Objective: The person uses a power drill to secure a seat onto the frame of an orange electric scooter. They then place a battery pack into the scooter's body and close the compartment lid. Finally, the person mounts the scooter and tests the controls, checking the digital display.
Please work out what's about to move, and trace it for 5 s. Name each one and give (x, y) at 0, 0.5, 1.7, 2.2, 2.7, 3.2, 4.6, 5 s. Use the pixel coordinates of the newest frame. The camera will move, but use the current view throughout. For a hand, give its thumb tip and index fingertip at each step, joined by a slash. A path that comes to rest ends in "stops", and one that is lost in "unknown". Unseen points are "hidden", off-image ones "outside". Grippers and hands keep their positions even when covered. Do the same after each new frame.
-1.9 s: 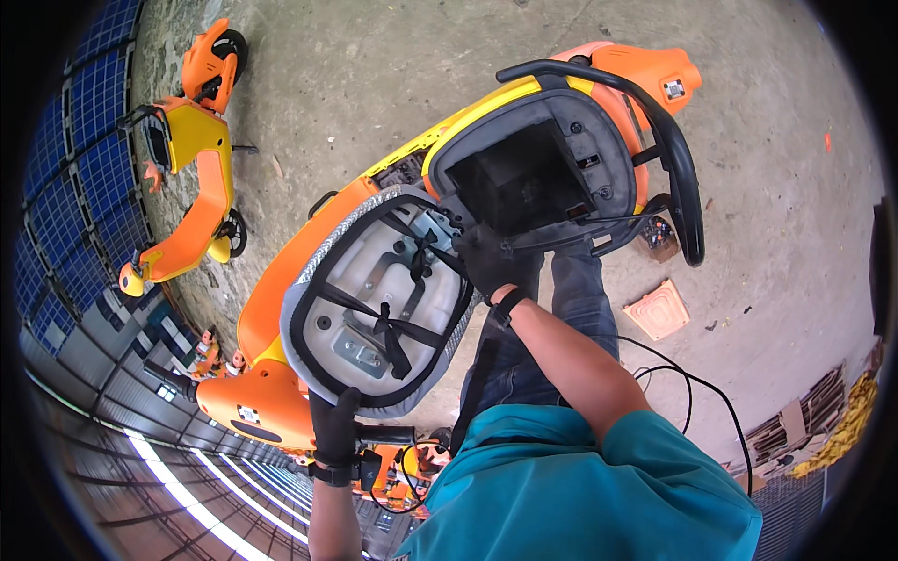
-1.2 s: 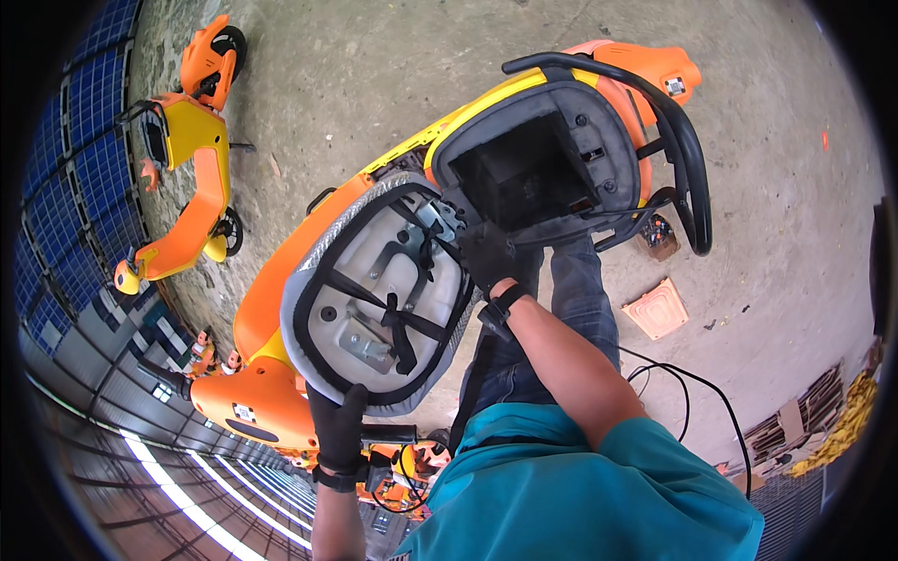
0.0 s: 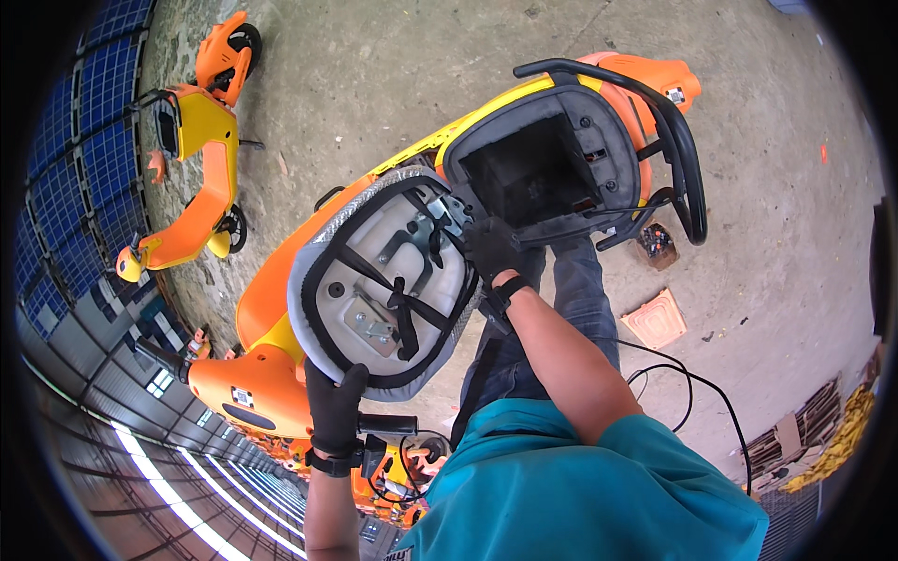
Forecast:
yellow and black cordless drill: hidden hidden hidden (616, 263) (614, 338) (572, 300) (577, 320) (592, 317)
left hand: (361, 374)/(336, 338) (356, 369)/(342, 341) (350, 378)/(327, 351) (356, 373)/(339, 341) (361, 343)/(344, 324) (362, 337)/(339, 322) (365, 348)/(336, 327) (365, 351)/(337, 330)
right hand: (463, 230)/(470, 233) (463, 240)/(475, 236) (621, 231)/(623, 219) (625, 279)/(619, 252) (622, 382)/(637, 329) (581, 343)/(589, 283) (574, 349)/(546, 315) (602, 311)/(570, 298)

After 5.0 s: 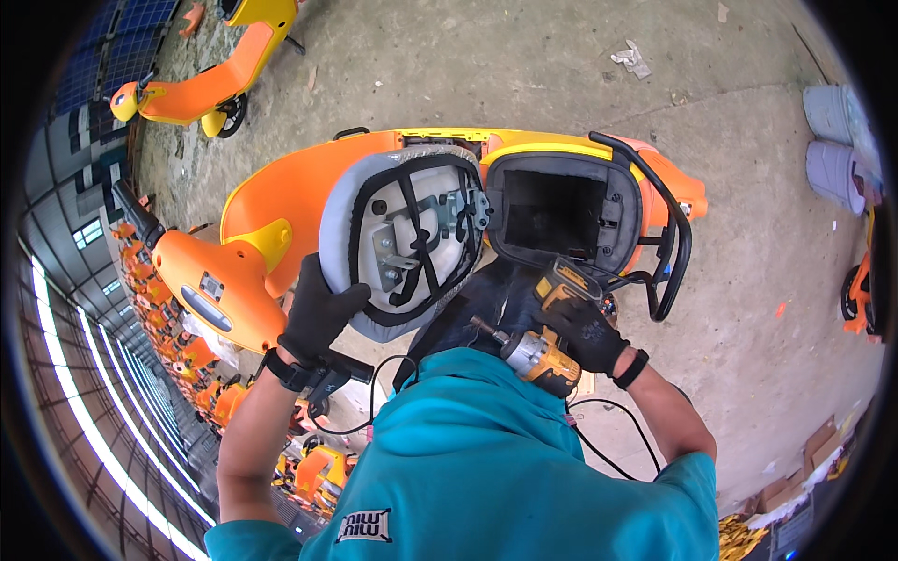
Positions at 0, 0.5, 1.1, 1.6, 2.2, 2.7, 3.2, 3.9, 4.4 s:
yellow and black cordless drill: (550, 341) (535, 315) (503, 295) (494, 282) (470, 269) stops
left hand: (364, 289)/(341, 259) (367, 286)/(347, 260) (363, 288)/(344, 263) (363, 289)/(350, 263) (364, 293)/(353, 266) (365, 295)/(351, 270) (365, 294)/(352, 269) (366, 293)/(354, 273) (369, 293)/(363, 273)
right hand: (559, 340)/(541, 319) (527, 330)/(527, 297) (494, 311)/(507, 273) (481, 296)/(496, 262) (470, 274)/(482, 256) (472, 274)/(484, 257) (473, 276)/(482, 261) stops

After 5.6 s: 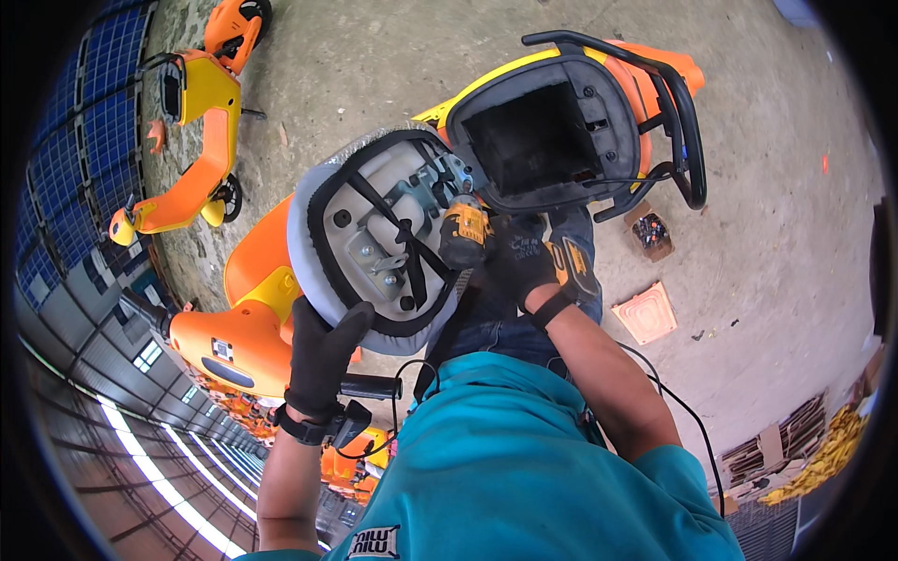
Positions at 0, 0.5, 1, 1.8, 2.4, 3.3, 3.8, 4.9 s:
left hand: (364, 314)/(343, 296) (325, 330)/(315, 297) (358, 296)/(377, 275) (445, 161)/(446, 155) (441, 170)/(441, 169) stops

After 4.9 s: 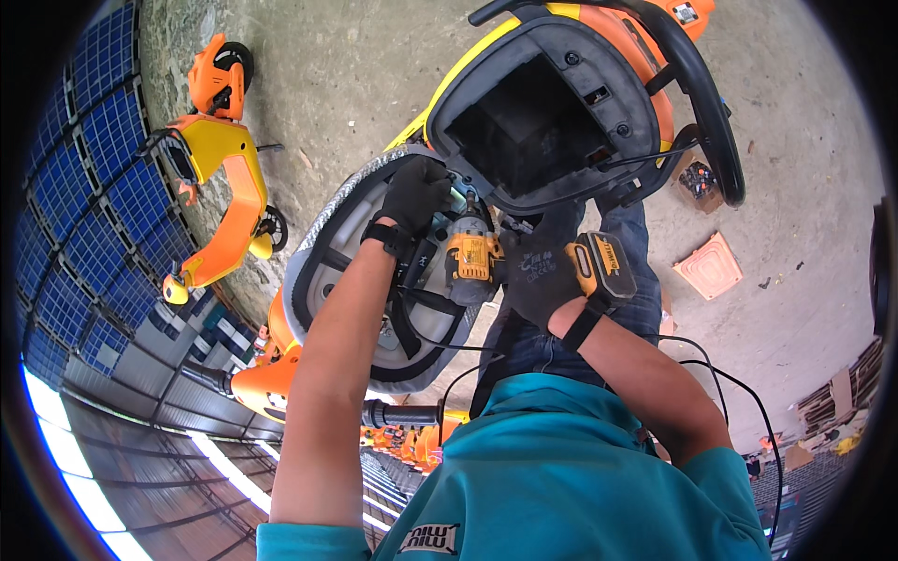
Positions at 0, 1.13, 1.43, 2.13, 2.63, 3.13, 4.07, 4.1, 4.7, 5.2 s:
yellow and black cordless drill: (494, 261) (494, 260) (495, 260) (491, 256) (490, 255) (486, 268) (468, 273) stops
left hand: (447, 184)/(445, 179) (451, 230)/(462, 212) (459, 226)/(474, 204) (463, 223)/(477, 212) (464, 224)/(481, 215) (456, 228)/(477, 212) (450, 201)/(443, 225) (450, 201)/(443, 226) (452, 195)/(444, 218) (451, 192)/(451, 205)
right hand: (513, 266)/(508, 236) (516, 267)/(509, 239) (517, 268)/(510, 239) (518, 261)/(514, 232) (522, 256)/(513, 232) (515, 267)/(510, 244) (496, 277)/(488, 243) (496, 277)/(488, 242) (486, 273)/(483, 240) (483, 287)/(484, 238)

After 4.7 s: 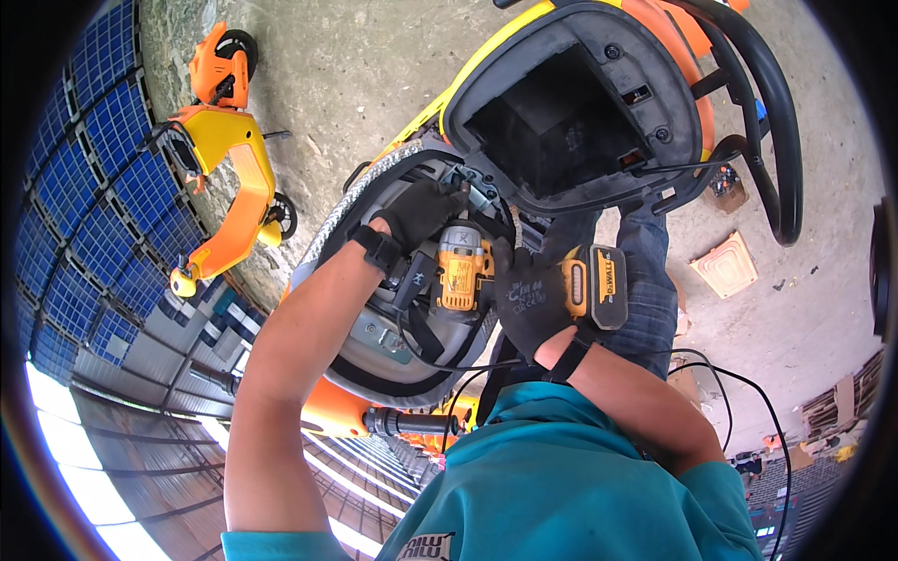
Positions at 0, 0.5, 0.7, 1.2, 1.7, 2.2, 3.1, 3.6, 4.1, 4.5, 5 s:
yellow and black cordless drill: (483, 275) (484, 274) (483, 276) (488, 276) (491, 276) (496, 274) (497, 262) (488, 245) (494, 243) (492, 238) (490, 236)
left hand: (470, 194)/(461, 218) (468, 191)/(468, 204) (463, 193)/(464, 196) (460, 195)/(461, 190) (467, 177)/(465, 188) (465, 175)/(469, 191) (434, 161)/(442, 162) (380, 372)/(335, 330) (384, 358)/(328, 316) (389, 361)/(330, 316) (393, 359)/(328, 316)
right hand: (505, 279)/(503, 244) (502, 294)/(504, 242) (507, 289)/(505, 243) (510, 284)/(507, 244) (519, 275)/(512, 240) (524, 271)/(519, 247) (511, 273)/(513, 236) (501, 261)/(488, 253) (498, 259)/(493, 220) (501, 250)/(502, 208) (502, 250)/(502, 215)

